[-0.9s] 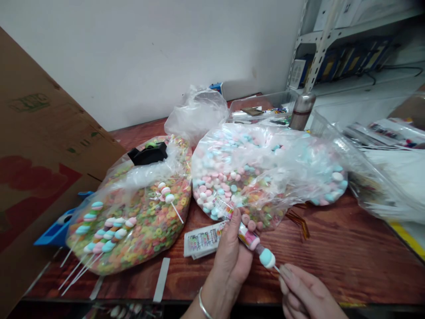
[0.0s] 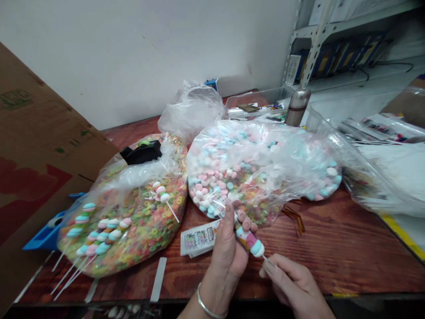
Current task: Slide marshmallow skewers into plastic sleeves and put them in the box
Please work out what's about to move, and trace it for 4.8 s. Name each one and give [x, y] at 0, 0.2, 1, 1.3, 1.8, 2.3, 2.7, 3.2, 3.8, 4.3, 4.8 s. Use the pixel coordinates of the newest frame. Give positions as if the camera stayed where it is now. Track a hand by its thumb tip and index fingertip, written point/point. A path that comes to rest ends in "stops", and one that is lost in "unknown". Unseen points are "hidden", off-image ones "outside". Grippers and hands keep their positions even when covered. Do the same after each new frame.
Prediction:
printed clear plastic sleeve: [238, 227] [240, 220] [243, 221] [236, 217] [241, 217] [249, 216] [252, 218] [235, 260] [226, 242] [266, 232] [264, 225]
pastel marshmallow skewer: [247, 237] [246, 230] [247, 227] [244, 222] [245, 223] [247, 213] [250, 216] [234, 258] [227, 240] [267, 231] [266, 223]
left hand: [229, 203]/[239, 203] [246, 212]/[253, 213] [245, 211]/[251, 215] [237, 209]/[246, 208] [244, 213]/[257, 220] [264, 226]/[274, 223] [263, 237]/[271, 229] [255, 296]/[255, 293] [218, 252]/[222, 245] [246, 250]/[255, 243] [253, 238]/[255, 238]
right hand: [266, 262]/[265, 283] [265, 250]/[260, 272] [263, 251]/[260, 257] [266, 259]/[266, 270] [267, 252]/[275, 279] [269, 242]/[263, 248] [270, 241]/[269, 256] [256, 286]/[245, 299] [273, 257]/[274, 269] [254, 252]/[256, 266] [256, 246]/[256, 256]

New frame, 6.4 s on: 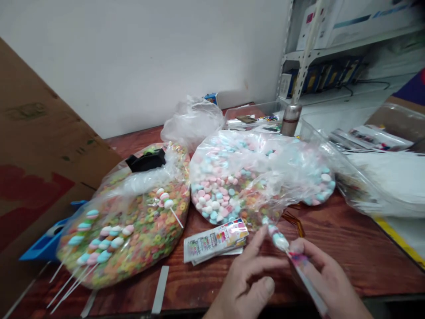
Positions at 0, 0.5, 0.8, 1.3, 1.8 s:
printed clear plastic sleeve: [216, 238] [216, 238] [216, 241] [211, 239] [234, 229]
right hand: [286, 259]/[290, 273] [230, 252]/[226, 253] [236, 228]/[236, 219] [245, 230]/[235, 221] [258, 232]/[257, 235]

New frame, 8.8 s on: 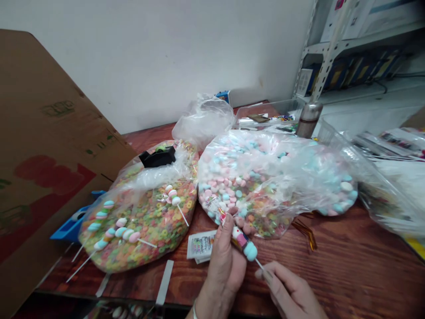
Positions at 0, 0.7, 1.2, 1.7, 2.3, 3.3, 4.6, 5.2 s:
printed clear plastic sleeve: [232, 229] [236, 232] [245, 232] [240, 239] [245, 231] [263, 229] [289, 243] [279, 227]
pastel marshmallow skewer: [240, 238] [245, 244] [250, 240] [247, 246] [245, 231] [262, 227] [290, 242] [280, 226]
left hand: [232, 215]/[236, 211] [239, 218]/[240, 213] [243, 226]/[249, 222] [230, 214]/[238, 215] [252, 231]/[259, 229] [277, 263]/[281, 257] [267, 252]/[276, 248] [275, 243]/[276, 247]
right hand: [264, 274]/[257, 283] [274, 279]/[269, 287] [268, 259]/[265, 282] [270, 281]/[265, 275] [270, 269]/[260, 261] [277, 263]/[275, 277] [284, 262]/[284, 273] [279, 253]/[280, 262]

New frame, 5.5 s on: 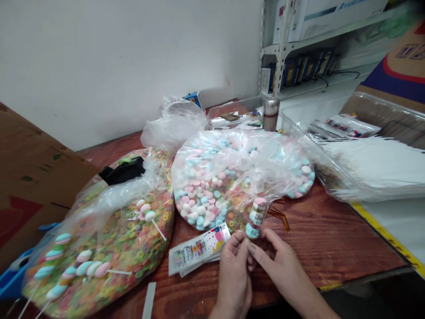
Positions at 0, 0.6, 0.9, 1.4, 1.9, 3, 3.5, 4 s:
printed clear plastic sleeve: [256, 220] [253, 287] [250, 239] outside hidden hidden hidden hidden
pastel marshmallow skewer: [256, 218] [253, 287] [250, 235] outside hidden hidden hidden hidden
printed clear plastic sleeve: [199, 248] [199, 248] [199, 248] [199, 248] [198, 252] [216, 248] [213, 249] [133, 311]
gold twist tie: [250, 241] [255, 248] [252, 267] hidden hidden hidden hidden hidden
left hand: [251, 237]/[250, 237] [251, 267]/[261, 262] [242, 263]/[263, 247] outside/[212, 295] unknown
right hand: [251, 244]/[252, 247] [267, 252]/[258, 253] [261, 269]/[262, 282] [211, 294]/[205, 292] [213, 233]/[213, 237] [235, 251]/[238, 265] [230, 272]/[225, 254] unknown

